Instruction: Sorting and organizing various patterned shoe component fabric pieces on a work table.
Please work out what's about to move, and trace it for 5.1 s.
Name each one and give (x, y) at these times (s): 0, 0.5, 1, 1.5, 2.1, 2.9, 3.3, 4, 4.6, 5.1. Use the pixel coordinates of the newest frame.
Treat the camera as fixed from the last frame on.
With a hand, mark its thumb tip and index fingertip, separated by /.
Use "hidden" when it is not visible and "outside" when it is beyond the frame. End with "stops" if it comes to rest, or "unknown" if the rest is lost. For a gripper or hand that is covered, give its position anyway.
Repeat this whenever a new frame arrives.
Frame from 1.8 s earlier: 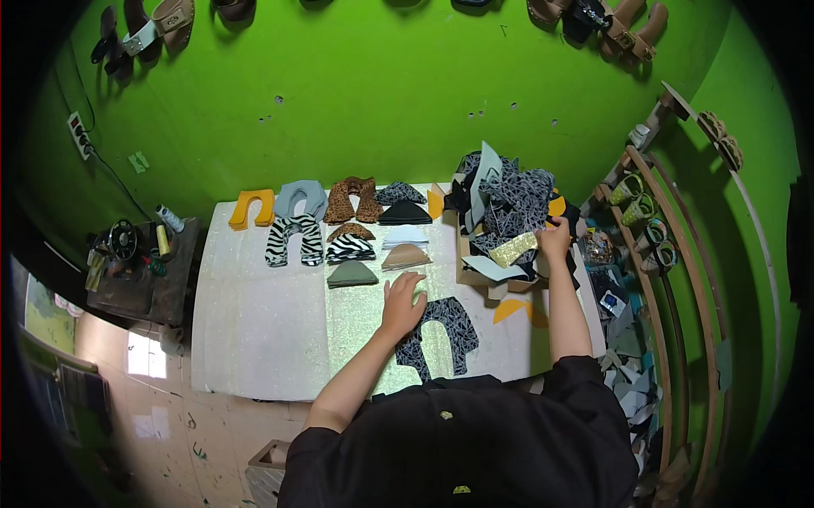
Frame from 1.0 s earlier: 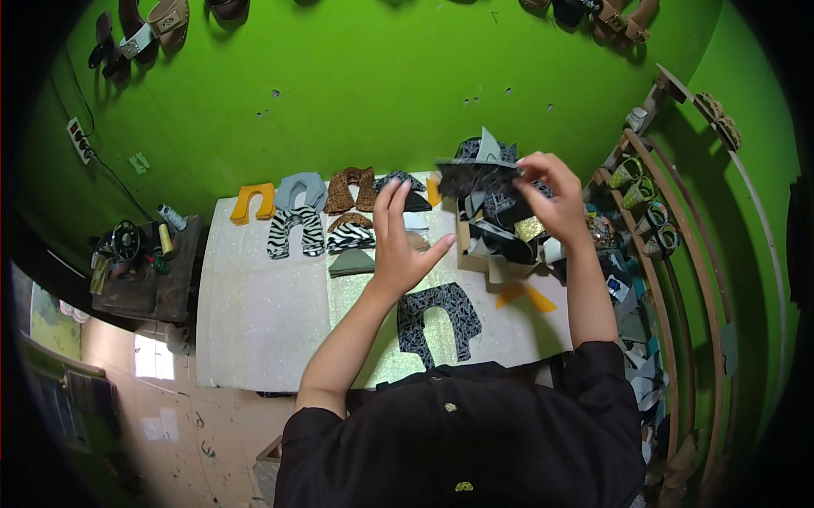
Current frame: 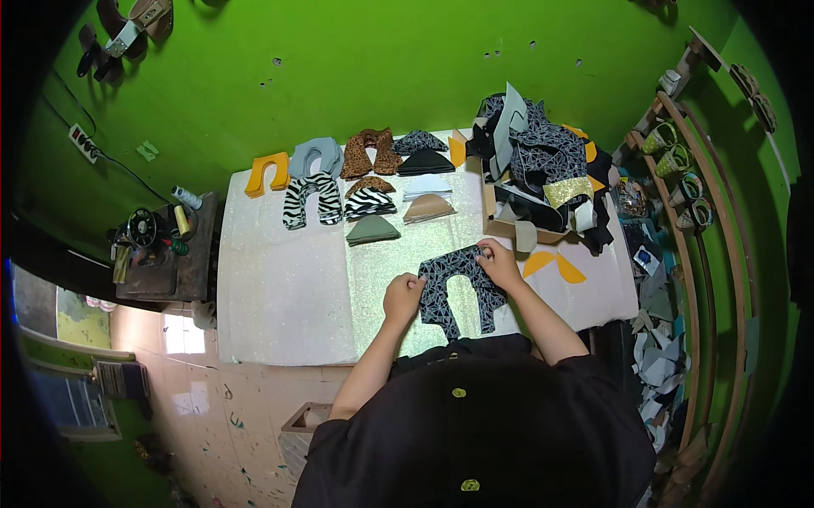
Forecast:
black-grey patterned U-shaped fabric piece: (454, 264) (458, 264) (475, 259) (503, 255) (537, 274) (537, 274) hidden hidden hidden hidden
black-grey patterned U-shaped fabric piece: hidden hidden hidden (555, 154) (558, 141) (428, 257) (449, 263) stops
left hand: (425, 281)/(418, 286) (450, 287)/(437, 254) (447, 282)/(438, 261) (445, 277)/(434, 255) (441, 271)/(427, 253) (382, 286)/(389, 285) (421, 301)/(400, 293) (448, 272)/(434, 254) (444, 289)/(407, 275) (449, 290)/(412, 278)
right hand: (478, 260)/(480, 246) (467, 284)/(462, 249) (461, 280)/(463, 257) (478, 261)/(471, 241) (586, 144)/(587, 138) (469, 265)/(461, 239) (475, 262)/(475, 239) (459, 272)/(460, 239) (473, 282)/(481, 244) (472, 282)/(477, 254)

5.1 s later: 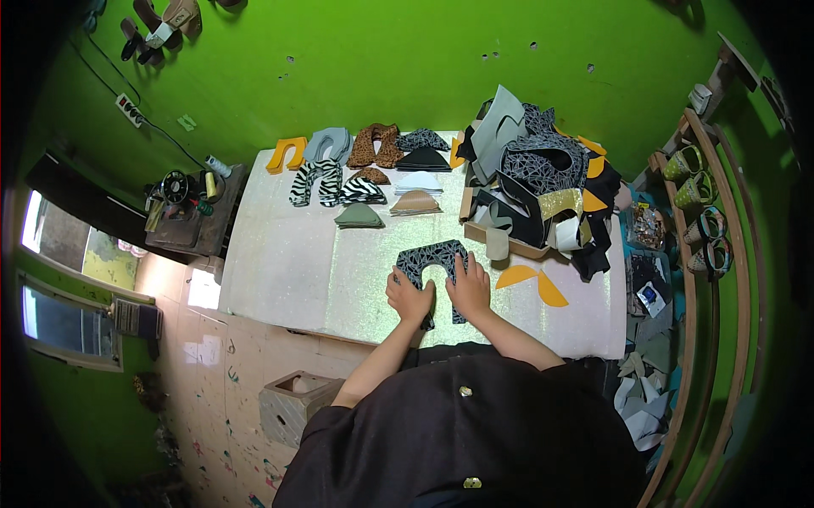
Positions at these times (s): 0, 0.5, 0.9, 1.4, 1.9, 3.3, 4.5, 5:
black-grey patterned U-shaped fabric piece: (542, 161) (542, 161) (542, 161) (536, 158) (554, 144) (426, 253) (438, 254) (441, 253)
left hand: (426, 286)/(393, 268) (421, 293)/(405, 274) (417, 289)/(407, 267) (431, 285)/(424, 262) (416, 266)/(405, 243) (401, 266)/(398, 268) (431, 271)/(420, 246) (430, 270)/(421, 251)
right hand: (449, 282)/(460, 256) (448, 283)/(460, 258) (450, 283)/(461, 258) (532, 185)/(536, 166) (546, 166)/(538, 154) (451, 259)/(454, 258) (449, 276)/(468, 245) (446, 279)/(449, 258)

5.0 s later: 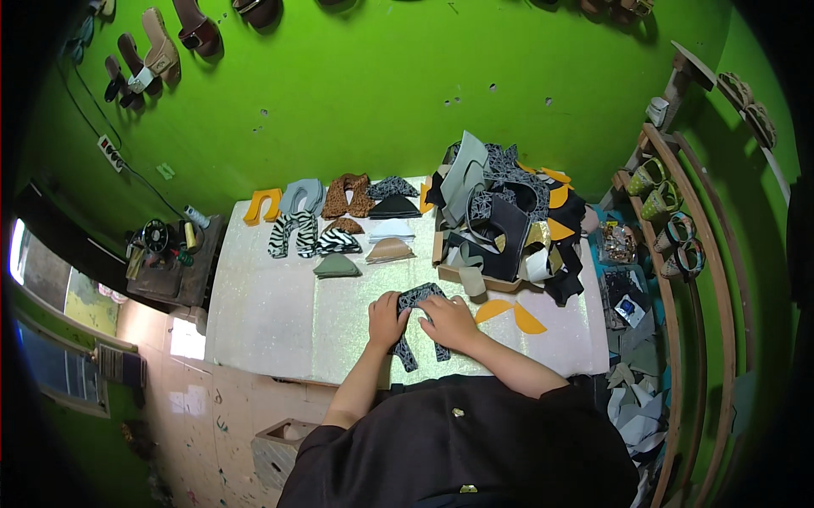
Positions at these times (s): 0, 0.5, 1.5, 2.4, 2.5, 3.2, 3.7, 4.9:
black-grey patterned U-shaped fabric piece: hidden (529, 185) (395, 263) (409, 299) (409, 299) (418, 297) (418, 297) hidden
black-grey patterned U-shaped fabric piece: (506, 229) (506, 229) (506, 229) (506, 229) (506, 229) (504, 215) (472, 183) (403, 301)
left hand: (409, 313)/(399, 295) (410, 312)/(400, 294) (372, 288)/(375, 291) (387, 325)/(373, 315) (386, 326)/(371, 311) (402, 315)/(394, 298) (384, 295)/(365, 277) (385, 310)/(377, 313)
right hand: (425, 320)/(426, 300) (535, 201)/(558, 189) (426, 266)/(414, 240) (439, 300)/(439, 291) (438, 306)/(440, 292) (474, 238)/(482, 220) (500, 200)/(499, 191) (439, 298)/(443, 292)

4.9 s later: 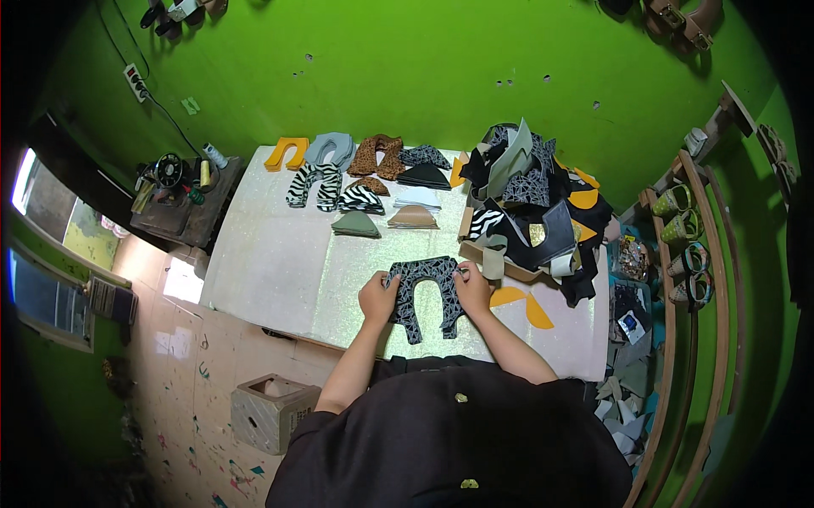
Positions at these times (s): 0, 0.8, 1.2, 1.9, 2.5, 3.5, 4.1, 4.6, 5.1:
black-grey patterned U-shaped fabric piece: (424, 271) (424, 269) (434, 266) (456, 285) (456, 285) (456, 285) (456, 285) hidden hidden
black-grey patterned U-shaped fabric piece: (528, 187) (528, 187) (528, 187) (520, 174) (515, 152) (575, 213) (471, 243) (426, 271) (427, 270)
plain black U-shaped fabric piece: hidden hidden hidden hidden (481, 231) (450, 203) (515, 221) stops
left hand: (399, 278)/(389, 280) (402, 281)/(390, 271) (422, 287)/(418, 267) (414, 257)/(405, 235) (477, 240)/(438, 183) (431, 198)/(429, 191) (438, 260)/(437, 235) (403, 283)/(393, 266) (415, 295)/(394, 269)
right hand: (454, 276)/(459, 270) (459, 280)/(461, 275) (447, 289)/(441, 279) (544, 173)/(538, 165) (535, 212)/(531, 204) (575, 261)/(577, 254) (493, 273)/(505, 238) (453, 288)/(456, 273) (441, 301)/(455, 278)

